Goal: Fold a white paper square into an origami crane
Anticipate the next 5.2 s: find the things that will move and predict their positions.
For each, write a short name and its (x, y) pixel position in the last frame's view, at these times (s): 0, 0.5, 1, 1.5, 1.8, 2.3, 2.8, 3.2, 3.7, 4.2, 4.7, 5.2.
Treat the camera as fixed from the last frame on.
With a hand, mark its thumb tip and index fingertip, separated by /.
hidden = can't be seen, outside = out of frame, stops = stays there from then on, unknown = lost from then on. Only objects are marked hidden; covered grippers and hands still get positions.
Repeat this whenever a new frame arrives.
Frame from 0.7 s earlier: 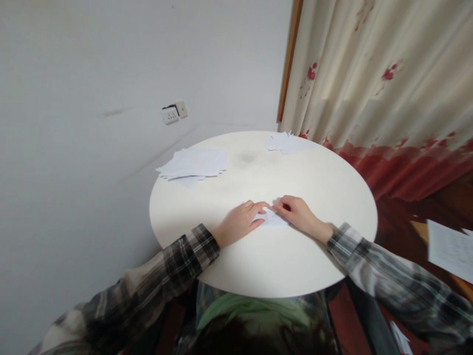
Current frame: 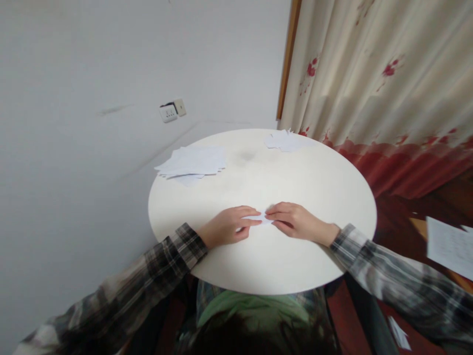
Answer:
white folded origami paper: (262, 218) (260, 216) (264, 208) (268, 206) (266, 210) (264, 211) (266, 208) (269, 209) (270, 217) (274, 214) (276, 215) (266, 210)
left hand: (248, 226)/(263, 224) (241, 228)/(254, 228) (264, 210)/(267, 203) (266, 210)/(268, 210) (265, 207)/(268, 208) (262, 207)/(262, 207) (261, 208)/(265, 204) (264, 213)/(265, 211) (271, 222)/(279, 215) (273, 234)/(286, 220) (273, 255)/(286, 230) (274, 203)/(278, 204)
right hand: (276, 225)/(265, 222) (276, 224)/(265, 221) (271, 217)/(265, 215) (271, 214)/(267, 215) (271, 207)/(268, 210) (264, 208)/(267, 212) (266, 201)/(265, 201) (266, 204)/(268, 194) (267, 199)/(271, 180) (270, 184)/(278, 171) (272, 182)/(280, 172) (275, 183)/(277, 172)

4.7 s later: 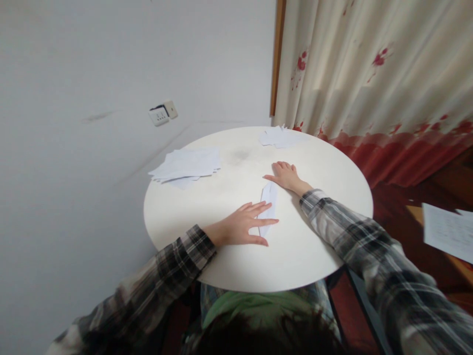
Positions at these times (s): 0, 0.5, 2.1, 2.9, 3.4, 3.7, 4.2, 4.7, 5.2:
white folded origami paper: (268, 206) (260, 203) (260, 198) stops
left hand: (267, 243)/(278, 220) (267, 196)/(271, 196) (258, 191)/(255, 195) (259, 189)/(253, 195) (258, 189)/(258, 184) (259, 188)/(259, 177) (258, 188)/(258, 184) stops
right hand: (265, 177)/(272, 167) (268, 177)/(269, 167) (263, 194)/(266, 195) (265, 190)/(268, 193) (264, 190)/(263, 175) (264, 189)/(259, 176) (261, 190)/(262, 185) stops

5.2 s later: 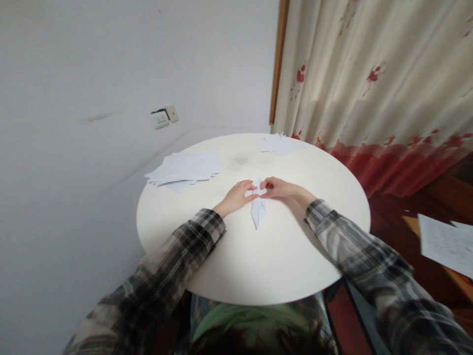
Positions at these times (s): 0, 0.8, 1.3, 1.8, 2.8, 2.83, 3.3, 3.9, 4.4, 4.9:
left hand: (257, 196)/(257, 190) (257, 197)/(257, 191) (258, 196)/(257, 190) (258, 196)/(258, 190) (258, 196)/(258, 189) (258, 196)/(258, 188) (258, 201)/(256, 177) (259, 198)/(257, 200) (258, 197)/(255, 200) (259, 198)/(253, 200)
right hand: (263, 198)/(262, 191) (265, 199)/(264, 192) (265, 201)/(263, 193) (265, 201)/(264, 193) (263, 200)/(265, 190) (263, 200)/(265, 189) (263, 201)/(266, 187) (262, 197)/(267, 197) (261, 198)/(267, 197) (262, 199)/(270, 200)

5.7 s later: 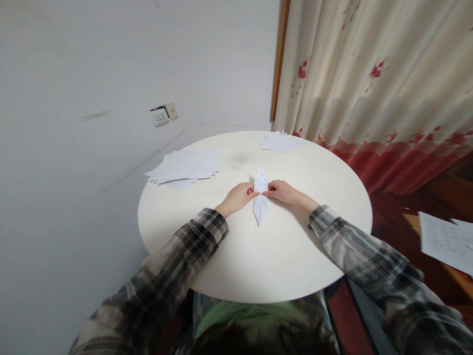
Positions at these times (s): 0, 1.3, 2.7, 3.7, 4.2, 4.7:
white folded origami paper: (261, 195) (256, 190) (262, 199) (262, 183) (261, 184) (260, 186)
left hand: (259, 193)/(254, 197) (256, 183)/(253, 174) (253, 195)/(262, 194) (260, 192)/(258, 194) (258, 193)/(258, 180) (260, 192)/(263, 186)
right hand: (263, 194)/(269, 196) (265, 181)/(264, 182) (264, 193)/(261, 190) (264, 192)/(265, 194) (264, 193)/(262, 178) (264, 192)/(257, 186)

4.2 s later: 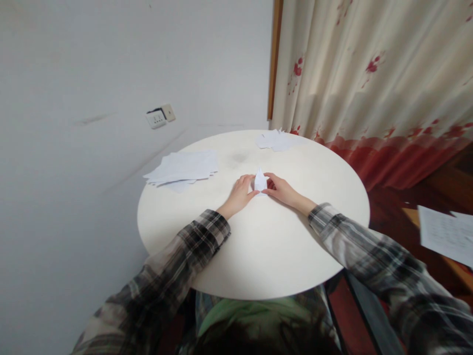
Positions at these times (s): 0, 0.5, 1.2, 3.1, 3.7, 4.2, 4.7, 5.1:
white folded origami paper: (260, 182) (259, 185) (257, 186) (261, 179) (258, 175) (259, 173) (264, 174) (267, 174)
left hand: (258, 192)/(257, 179) (259, 191)/(262, 185) (259, 192)/(260, 183) (267, 192)/(248, 164) (260, 186)/(254, 170) (262, 182)/(258, 183) (262, 186)/(265, 182) (259, 194)/(266, 181)
right hand: (263, 192)/(261, 177) (263, 191)/(256, 185) (260, 192)/(255, 182) (261, 193)/(263, 175) (260, 189)/(263, 171) (263, 184)/(268, 178) (263, 186)/(267, 194) (259, 188)/(268, 195)

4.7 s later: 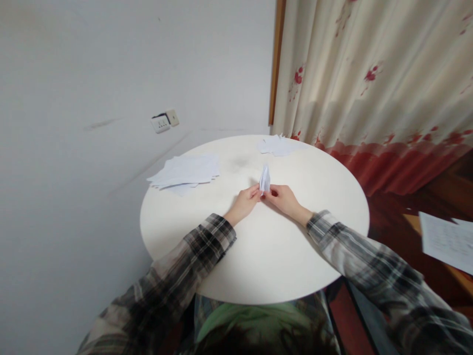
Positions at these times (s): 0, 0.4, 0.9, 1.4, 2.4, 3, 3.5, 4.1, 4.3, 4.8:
white folded origami paper: (265, 180) (268, 180) (268, 180) (266, 184) (259, 189) (257, 195) (256, 198) (253, 198) (257, 203) (263, 194)
left hand: (263, 192)/(267, 188) (260, 199)/(267, 187) (265, 193)/(265, 184) (263, 191)/(258, 192) (264, 191)/(265, 192) (267, 184)/(272, 185) (262, 180)/(269, 184) (250, 172)/(262, 179) (254, 175)/(264, 181) (262, 184)/(260, 196)
right hand: (264, 192)/(269, 200) (260, 194)/(270, 201) (265, 190)/(266, 197) (267, 194)/(265, 196) (261, 199)/(259, 199) (261, 201)/(265, 204) (259, 204)/(259, 205) (257, 202)/(262, 210) (259, 198)/(265, 207) (265, 187)/(272, 198)

